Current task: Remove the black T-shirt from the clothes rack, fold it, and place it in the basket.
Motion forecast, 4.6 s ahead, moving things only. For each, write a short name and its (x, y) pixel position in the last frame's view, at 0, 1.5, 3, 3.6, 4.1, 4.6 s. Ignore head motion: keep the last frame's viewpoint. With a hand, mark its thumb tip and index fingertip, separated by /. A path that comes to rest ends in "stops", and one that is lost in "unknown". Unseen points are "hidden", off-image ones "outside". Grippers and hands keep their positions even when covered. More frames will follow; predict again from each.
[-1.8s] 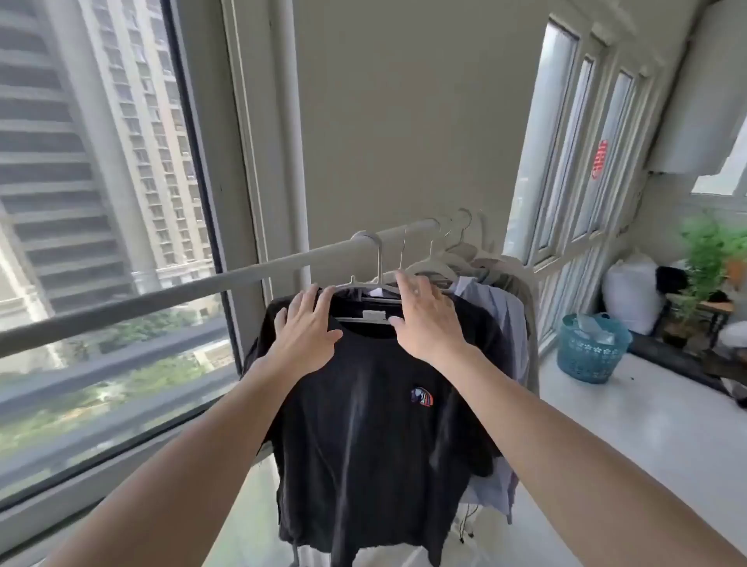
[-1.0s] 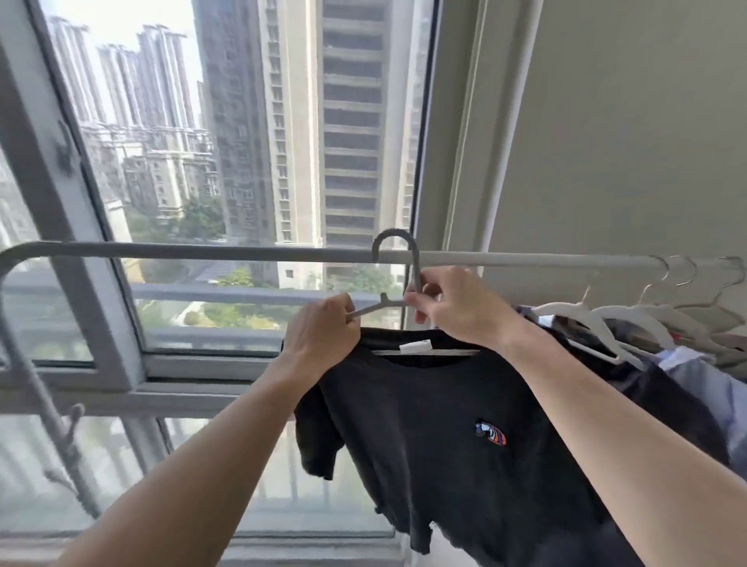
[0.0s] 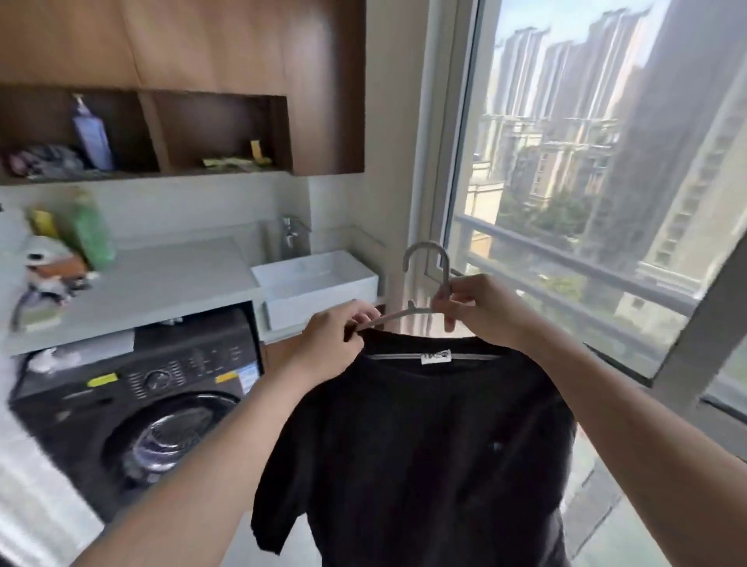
black T-shirt: (426, 462) (222, 280) (170, 291) (156, 269) (171, 268) (195, 298)
gray plastic hanger: (439, 318) (329, 226) (326, 294) stops
left hand: (353, 340)/(378, 320) (220, 219)/(230, 216) (99, 228)/(106, 216) (77, 191)/(77, 203) (105, 204)/(117, 203) (158, 274)/(149, 265)
right hand: (437, 303)/(435, 315) (309, 203)/(306, 206) (216, 213)/(207, 213) (207, 191)/(195, 193) (192, 200)/(191, 200) (228, 248)/(233, 243)

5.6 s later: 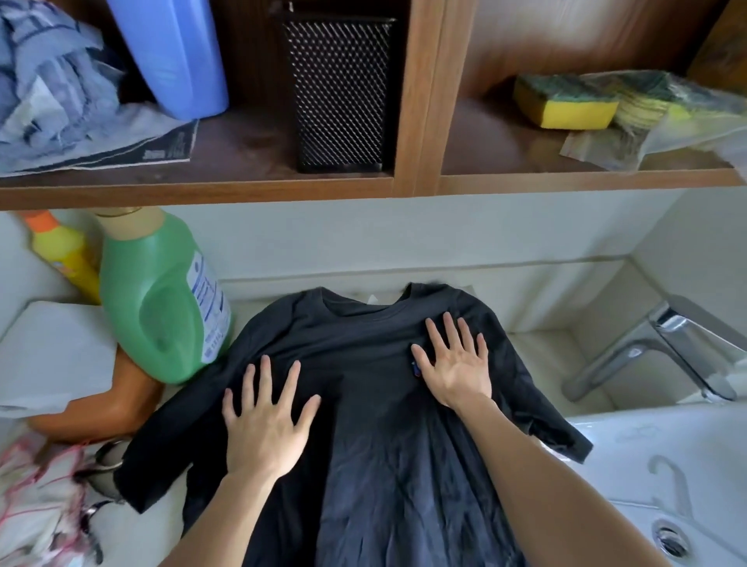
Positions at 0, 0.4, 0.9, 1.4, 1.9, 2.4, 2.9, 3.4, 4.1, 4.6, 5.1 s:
black T-shirt: (368, 438) (391, 450) (399, 479) (417, 485) (392, 484) (387, 472) (382, 537) (372, 566) outside outside outside
left hand: (312, 401)/(291, 369) (345, 423)/(329, 390) (392, 497)/(331, 431) (399, 502)/(337, 437) (374, 415)/(328, 403) (344, 408)/(328, 384) (416, 512)/(418, 478) outside/(474, 545) outside outside outside
right hand: (419, 345)/(433, 318) (489, 329)/(483, 321) (540, 392)/(543, 390) (506, 318)/(495, 298) (501, 398)/(490, 386) (477, 425)/(475, 388) (491, 458)/(491, 415) outside outside outside outside

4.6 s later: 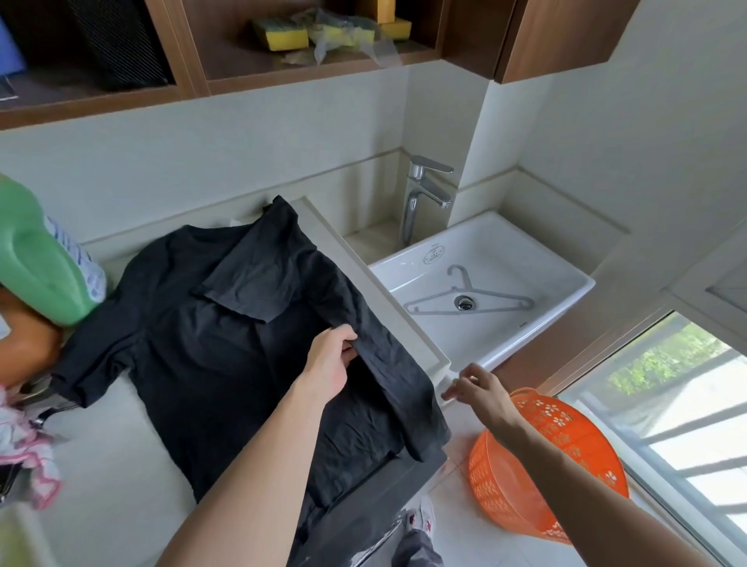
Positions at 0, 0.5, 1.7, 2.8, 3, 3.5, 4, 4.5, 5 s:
black T-shirt: (268, 357) (276, 356) (252, 333) (267, 311) (270, 318) (287, 307) (284, 307) (288, 300) (266, 310)
left hand: (356, 337)/(358, 333) (365, 342)/(358, 340) (234, 285)/(220, 289) (202, 213)/(205, 203) (207, 272)/(201, 253) (253, 320)/(231, 300) (224, 332)/(212, 315) (258, 335)/(235, 331) (228, 328)/(188, 321)
right hand: (453, 383)/(455, 387) (428, 412)/(440, 406) (314, 325)/(314, 302) (276, 213)/(247, 242) (261, 270)/(264, 258) (251, 249)/(256, 234) (262, 242)/(271, 243) (246, 292)/(235, 280) (216, 262)/(211, 247)

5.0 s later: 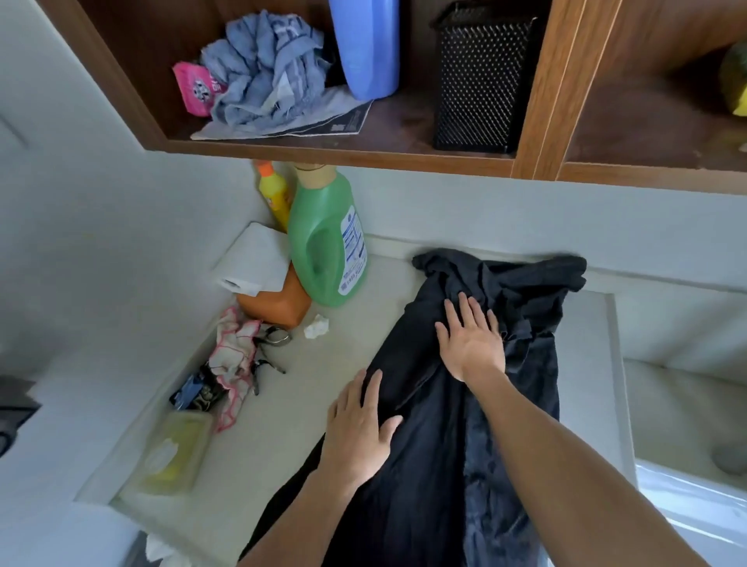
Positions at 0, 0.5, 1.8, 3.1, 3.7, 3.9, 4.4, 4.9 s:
black T-shirt: (449, 415) (435, 433) (417, 477) (449, 417) (459, 405) (460, 393) (461, 383) (467, 378)
left hand: (397, 412)/(376, 370) (318, 439)/(308, 415) (268, 566)/(307, 497) (396, 465)/(414, 409) (428, 344)/(426, 343) (409, 282)/(400, 273) (425, 266)/(424, 271) (410, 229)/(416, 226)
right hand: (442, 323)/(451, 299) (389, 418)/(388, 414) (367, 418)/(380, 397) (451, 422)/(456, 390) (483, 348)/(488, 352) (545, 286)/(562, 274) (540, 294)/(559, 293) (590, 259)/(587, 257)

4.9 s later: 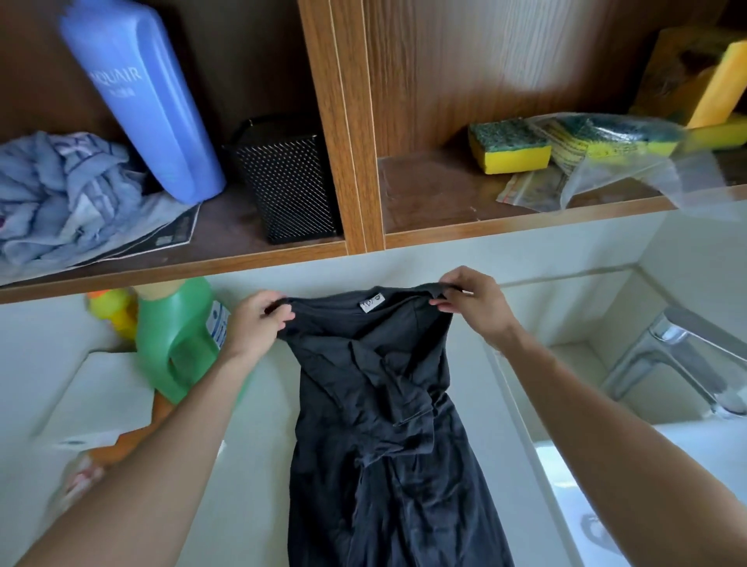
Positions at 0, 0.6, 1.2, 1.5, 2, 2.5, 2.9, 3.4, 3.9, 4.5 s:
black T-shirt: (385, 438) (398, 503) (394, 504) (400, 513) (413, 507) (434, 563) (415, 546) (422, 540) (424, 523) (416, 536)
left hand: (285, 308)/(290, 303) (304, 476)/(290, 449) (341, 459)/(319, 389) (321, 420)/(307, 365) (304, 384)/(297, 368) (327, 508)/(300, 471) (376, 481)/(352, 429) (333, 445)/(321, 432) (345, 564)/(338, 548) outside/(352, 486)
right hand: (446, 290)/(443, 289) (457, 434)/(474, 407) (398, 412)/(406, 373) (436, 405)/(438, 379) (437, 361)/(446, 351) (472, 473)/(479, 453) (407, 446)/(415, 403) (447, 416)/(445, 396) (517, 489)/(488, 487) (436, 503)/(439, 448)

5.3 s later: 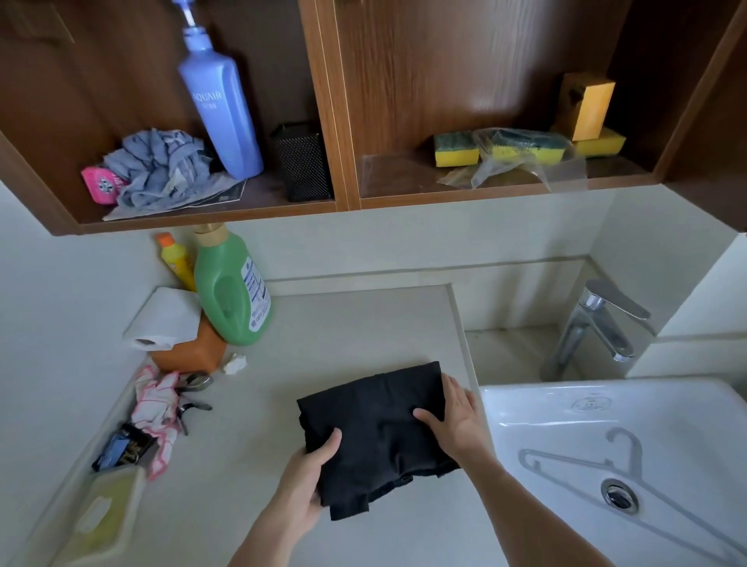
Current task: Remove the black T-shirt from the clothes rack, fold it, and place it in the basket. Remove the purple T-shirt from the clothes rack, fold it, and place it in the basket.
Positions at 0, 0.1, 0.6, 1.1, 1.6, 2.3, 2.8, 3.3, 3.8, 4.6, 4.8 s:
black T-shirt: (376, 435) (378, 439) (394, 518) outside outside outside outside outside outside outside hidden
left hand: (346, 433)/(351, 433) (344, 445)/(345, 437) (353, 523)/(363, 497) outside outside outside outside outside outside unknown
right hand: (417, 405)/(444, 372) (417, 409)/(444, 374) (473, 491)/(444, 473) outside unknown

